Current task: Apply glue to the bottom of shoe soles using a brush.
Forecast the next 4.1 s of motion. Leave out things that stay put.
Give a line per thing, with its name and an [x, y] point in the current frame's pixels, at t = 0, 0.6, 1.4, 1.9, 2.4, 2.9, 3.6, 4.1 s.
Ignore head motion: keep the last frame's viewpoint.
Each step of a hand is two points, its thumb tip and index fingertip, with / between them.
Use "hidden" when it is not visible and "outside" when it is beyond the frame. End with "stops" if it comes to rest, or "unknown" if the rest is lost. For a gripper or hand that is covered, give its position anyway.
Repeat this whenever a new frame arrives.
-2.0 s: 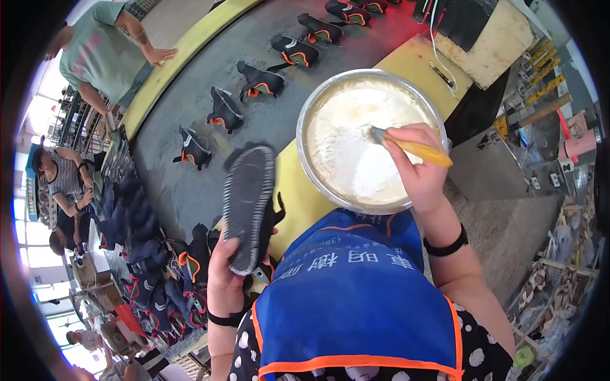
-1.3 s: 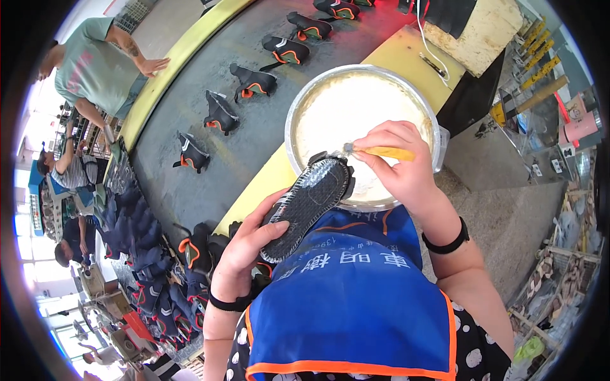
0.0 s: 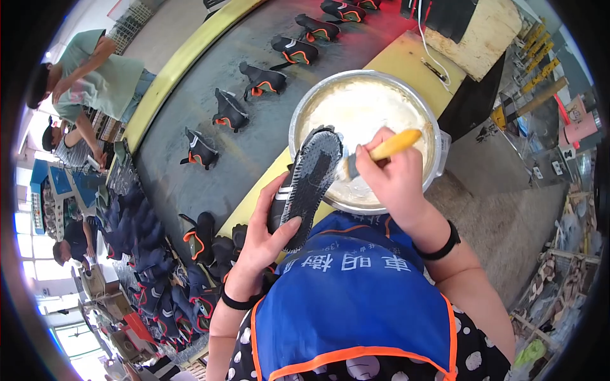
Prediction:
yellow-handled brush: [379, 152] [385, 134] [416, 121] [401, 138] [405, 142] [405, 141] [403, 145] [403, 150]
black shoe with orange trim and white stripes: [307, 189] [295, 197] [186, 171] [190, 168] stops
left hand: [298, 219]/[286, 176] [273, 218]/[281, 187] [199, 176]/[180, 174] [95, 325]/[127, 349] [176, 369]/[232, 373] [187, 360]/[222, 339] [190, 378]/[139, 321] [114, 380]/[225, 240]
right hand: [358, 150]/[370, 158] [363, 142]/[369, 138] [405, 115]/[409, 115] [387, 136]/[391, 135] [384, 139]/[389, 139] [385, 138]/[389, 137] [381, 144]/[387, 142] [384, 147]/[391, 146]

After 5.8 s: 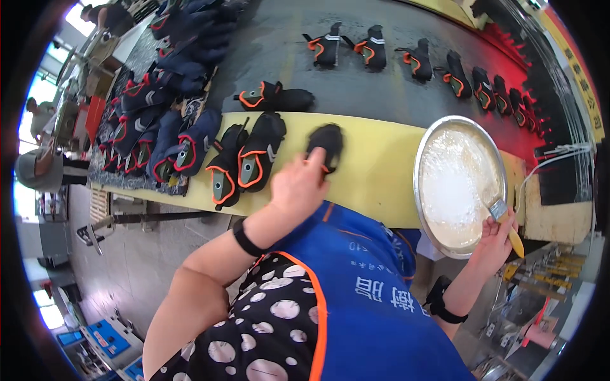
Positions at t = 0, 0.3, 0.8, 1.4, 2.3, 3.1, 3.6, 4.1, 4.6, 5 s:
yellow-handled brush: [505, 221] [498, 230] [463, 201] [491, 223] [493, 219] [487, 222] [495, 216] [499, 224] [493, 227] [491, 226]
black shoe with orange trim: [323, 152] [353, 179] [348, 161] [441, 194] [456, 207] [465, 196] [440, 165] [307, 42] [326, 45] [326, 45]
black shoe with orange trim: [274, 98] [274, 98] [274, 98] [274, 98] [274, 98] [274, 98] [274, 98] [274, 98] [322, 99] [337, 74]
left hand: [323, 184]/[316, 153] [340, 184]/[336, 148] [333, 173]/[325, 141] [402, 198]/[406, 173] [402, 212]/[409, 181] [399, 205]/[409, 162] [381, 172]/[389, 151] [309, 49]/[294, 47] [306, 117]/[310, 92] [318, 84]/[316, 66]
right hand: [511, 218]/[509, 208] [499, 224]/[499, 217] [455, 199]/[461, 200] [481, 211]/[490, 208] [486, 206]/[488, 210] [480, 205]/[480, 215] [489, 201]/[491, 205] [496, 215]/[497, 217] [491, 218]/[494, 221] [486, 219]/[491, 215]

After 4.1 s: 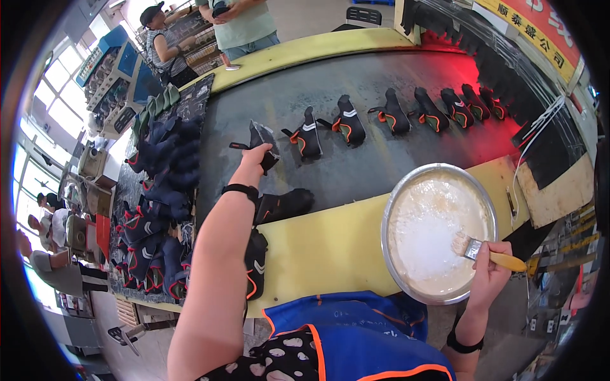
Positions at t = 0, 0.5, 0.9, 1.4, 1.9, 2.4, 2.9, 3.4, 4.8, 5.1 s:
yellow-handled brush: [489, 254] [482, 262] [479, 263] [470, 254] [463, 244] [469, 255] [462, 260] [456, 258] [486, 256] [487, 253]
black shoe with orange trim: [263, 146] [276, 151] stops
black shoe with orange trim: [282, 205] [289, 203] [288, 181] [324, 253] [352, 258] [387, 276] [388, 276] [383, 276] [302, 190] [250, 154]
left hand: [270, 146]/[258, 146] [285, 216]/[283, 190] [283, 187]/[277, 169] [307, 262]/[287, 233] [328, 272]/[338, 245] [358, 281]/[373, 251] [362, 283]/[380, 256] [355, 293]/[376, 253] [290, 199]/[309, 198] [251, 153]/[245, 156]
right hand: [483, 248]/[485, 250] [478, 254]/[482, 256] [471, 259]/[476, 252] [460, 250]/[467, 248] [452, 245]/[459, 243] [456, 250]/[463, 245] [446, 256]/[451, 253] [446, 251]/[449, 254] [478, 248]/[481, 250] [484, 242]/[484, 247]

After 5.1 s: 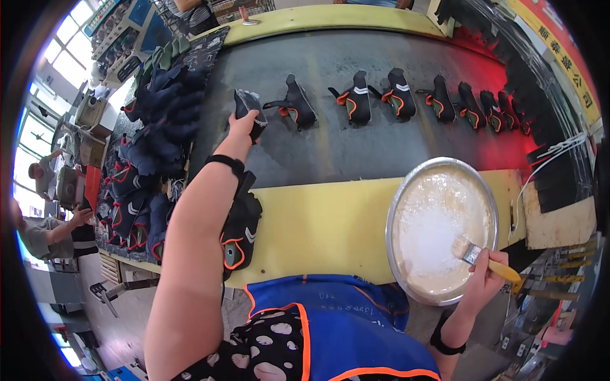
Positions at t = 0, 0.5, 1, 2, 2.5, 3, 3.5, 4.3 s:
yellow-handled brush: [487, 262] [487, 262] [478, 267] [470, 251] [440, 292] [449, 275] [460, 262] [460, 267]
black shoe with orange trim and white stripes: [240, 231] [240, 231] [315, 259] [356, 258] [389, 275] [388, 281] [389, 270] [393, 266]
left hand: [250, 112]/[243, 115] [261, 158]/[240, 161] [313, 268]/[304, 246] [329, 266]/[339, 234] [368, 275]/[377, 249] [362, 280]/[375, 253] [361, 277]/[371, 240] [362, 278]/[372, 231]
right hand: [486, 249]/[486, 255] [490, 253]/[486, 260] [481, 260]/[480, 262] [461, 247]/[467, 245] [431, 286]/[439, 281] [438, 268]/[447, 264] [449, 253]/[453, 258] [449, 254]/[451, 264]

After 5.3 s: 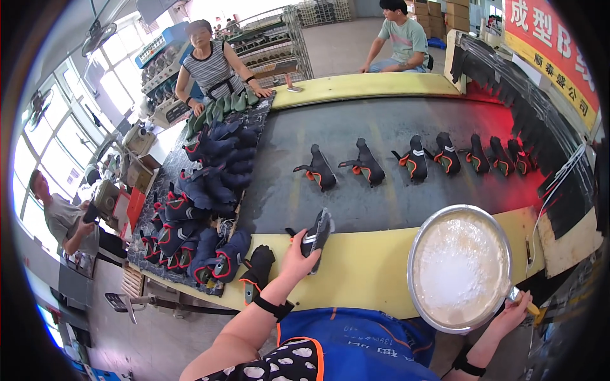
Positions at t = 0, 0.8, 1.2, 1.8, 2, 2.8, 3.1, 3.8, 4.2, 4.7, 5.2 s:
black shoe with orange trim and white stripes: [315, 240] [314, 243] [313, 242] [314, 242] [309, 244] [294, 173] [293, 172] [309, 175] stops
black shoe with orange trim: [257, 273] [257, 273] [257, 273] [257, 273] [257, 273] hidden hidden [261, 274] [262, 275] [279, 268] [281, 268]
left hand: [320, 252]/[304, 229] [316, 276]/[293, 262] [315, 277]/[294, 264] [314, 274]/[293, 262] [308, 270]/[291, 263] [301, 184]/[286, 184] [296, 182]/[282, 186] [259, 253]/[254, 247] [260, 260]/[256, 257] [278, 256]/[275, 252] [279, 256]/[276, 254]
right hand: [530, 292]/[522, 295] [524, 295]/[518, 291] [530, 290]/[528, 280] [520, 298]/[512, 298] [518, 296]/[511, 299] [522, 298]/[512, 303] [523, 295]/[513, 301] [524, 292]/[514, 295] [524, 290]/[513, 293] [523, 287]/[514, 289] [525, 289]/[516, 287]

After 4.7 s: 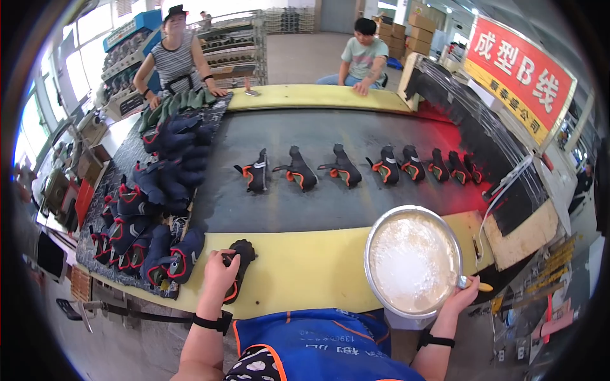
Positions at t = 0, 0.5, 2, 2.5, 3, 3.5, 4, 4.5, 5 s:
black shoe with orange trim: [237, 270] [239, 270] [237, 271] [237, 271] [237, 271] [237, 271] [237, 271] [240, 262] [256, 262]
left hand: [236, 257]/[232, 253] [236, 257]/[232, 255] [381, 297]/[378, 304] [322, 252]/[322, 261] [279, 342]/[421, 285] outside [324, 324]/[333, 282] [245, 280]/[224, 261] [253, 281]/[237, 250]

